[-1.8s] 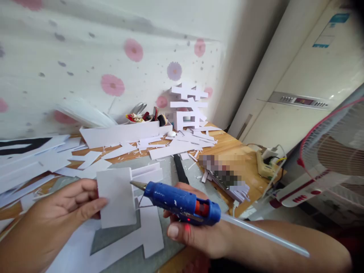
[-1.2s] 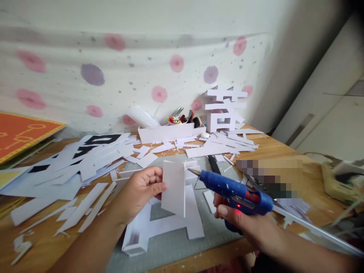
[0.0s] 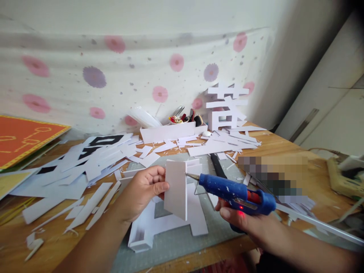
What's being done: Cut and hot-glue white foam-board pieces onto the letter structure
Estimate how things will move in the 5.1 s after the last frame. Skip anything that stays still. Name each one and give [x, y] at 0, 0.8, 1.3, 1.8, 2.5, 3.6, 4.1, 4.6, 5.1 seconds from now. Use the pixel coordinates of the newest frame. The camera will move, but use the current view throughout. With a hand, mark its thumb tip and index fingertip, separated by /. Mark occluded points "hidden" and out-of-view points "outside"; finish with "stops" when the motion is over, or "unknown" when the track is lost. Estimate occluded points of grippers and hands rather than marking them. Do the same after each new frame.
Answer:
blue hot glue gun: [237, 198] [238, 209] [238, 207] [238, 209] [237, 209] [293, 152] [296, 158] stops
short white foam-board panel: [176, 189] [170, 178] [169, 175] [168, 174] [168, 172] hidden [169, 177] [179, 198] [171, 217]
left hand: [173, 183]/[171, 181] [165, 174]/[165, 170] [164, 173]/[166, 169] [163, 173]/[164, 167] [163, 172]/[163, 166] unknown

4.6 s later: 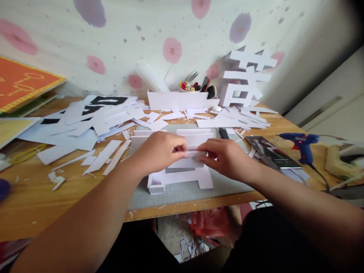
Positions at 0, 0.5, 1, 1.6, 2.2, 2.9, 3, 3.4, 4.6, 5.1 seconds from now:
short white foam-board panel: [192, 156] [182, 170] [179, 168] [179, 169] [179, 169] [179, 166] [179, 166] [180, 170] stops
left hand: [189, 156]/[187, 157] [183, 160]/[185, 167] [164, 164]/[158, 171] [162, 163]/[163, 173] [162, 164]/[164, 173] stops
right hand: [200, 158]/[198, 155] [197, 164]/[197, 168] [208, 173]/[200, 175] [211, 186]/[197, 176] [213, 182]/[196, 175] [206, 172]/[195, 173] [203, 170]/[196, 175] [203, 168]/[197, 175] [203, 167]/[199, 171] [201, 163]/[197, 171]

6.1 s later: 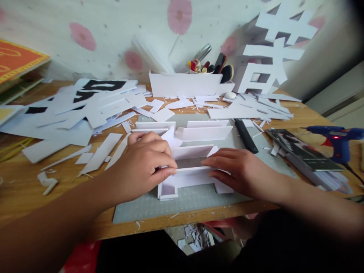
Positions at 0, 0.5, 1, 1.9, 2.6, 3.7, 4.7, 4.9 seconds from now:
short white foam-board panel: [192, 176] [193, 176] [191, 177] [194, 176] [203, 177] stops
long white foam-board strip: [233, 113] [233, 113] [233, 113] [233, 113] [233, 113] [233, 113] [298, 191] [286, 218]
left hand: [176, 167]/[175, 174] [177, 166]/[176, 174] [176, 167]/[176, 175] [166, 175]/[176, 180] [174, 167]/[180, 169] unknown
right hand: [212, 172]/[204, 170] [210, 167]/[207, 175] [211, 174]/[203, 170] [214, 162]/[211, 180] [265, 169]/[257, 158] [244, 140]/[234, 131] [274, 164]/[261, 151] [260, 188]/[240, 154]

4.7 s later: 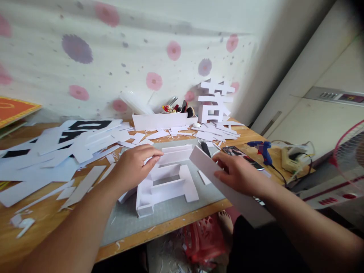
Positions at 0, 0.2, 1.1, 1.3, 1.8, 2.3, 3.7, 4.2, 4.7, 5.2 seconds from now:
long white foam-board strip: [230, 186] [229, 208] [215, 214] [212, 217] [201, 216] [201, 219] [202, 229] [201, 230] [202, 228] [201, 226]
black utility knife: [205, 149] [205, 149] [205, 149] [205, 149] [205, 149] [205, 149] [188, 178] [180, 188] [183, 182] [220, 160]
left hand: [159, 156]/[162, 157] [168, 167]/[172, 164] [175, 184]/[181, 171] [175, 184]/[181, 171] [175, 188]/[183, 170] [177, 198]/[187, 173] [168, 187]/[186, 184] [167, 186]/[182, 188] [166, 187]/[187, 185] [165, 187]/[188, 179]
right hand: [216, 171]/[210, 164] [212, 190]/[199, 168] [198, 190]/[190, 166] [195, 194]/[186, 167] [190, 198]/[181, 177] [186, 201]/[180, 183] [189, 185]/[186, 178] [179, 198]/[174, 192] [182, 193]/[180, 186] [209, 171]/[207, 164]

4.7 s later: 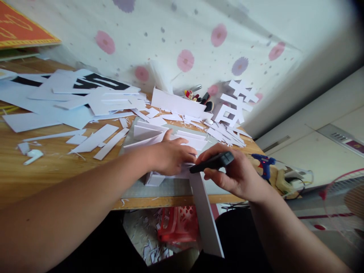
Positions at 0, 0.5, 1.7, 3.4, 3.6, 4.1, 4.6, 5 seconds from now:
long white foam-board strip: [205, 211] [204, 209] [227, 157] [207, 127] [207, 126] [200, 120] [188, 98] [212, 134]
black utility knife: [212, 162] [269, 151] [271, 140] [242, 161] [244, 164] [240, 173] [249, 187] [243, 159]
left hand: [177, 165]/[196, 170] [176, 165]/[198, 165] [217, 136]/[206, 132] [190, 121]/[181, 128] [188, 121]/[180, 127] [180, 115]/[174, 120] [168, 99]/[158, 103] [194, 125]/[183, 126]
right hand: [205, 172]/[204, 166] [246, 159]/[244, 153] [263, 142]/[253, 137] [228, 163]/[246, 150] [228, 166]/[252, 150] [234, 176]/[250, 160] [245, 183]/[249, 178] [228, 151]/[236, 130]

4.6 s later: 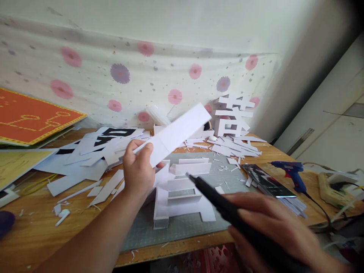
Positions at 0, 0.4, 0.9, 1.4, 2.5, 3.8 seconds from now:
long white foam-board strip: [173, 136] [202, 164] [211, 168] [200, 171] [202, 169] [200, 162]
black utility knife: [242, 224] [237, 186] [224, 190] [215, 185] [220, 187] [302, 189]
left hand: [156, 144]/[150, 148] [182, 160]/[176, 161] [188, 165]/[187, 156] [195, 174]/[200, 163] [194, 173]/[195, 167] [191, 173]/[189, 163]
right hand: [241, 218]/[233, 215] [223, 177]/[219, 158] [217, 178]/[209, 163] [215, 175]/[204, 160] [211, 178]/[206, 157] [277, 189]/[274, 169]

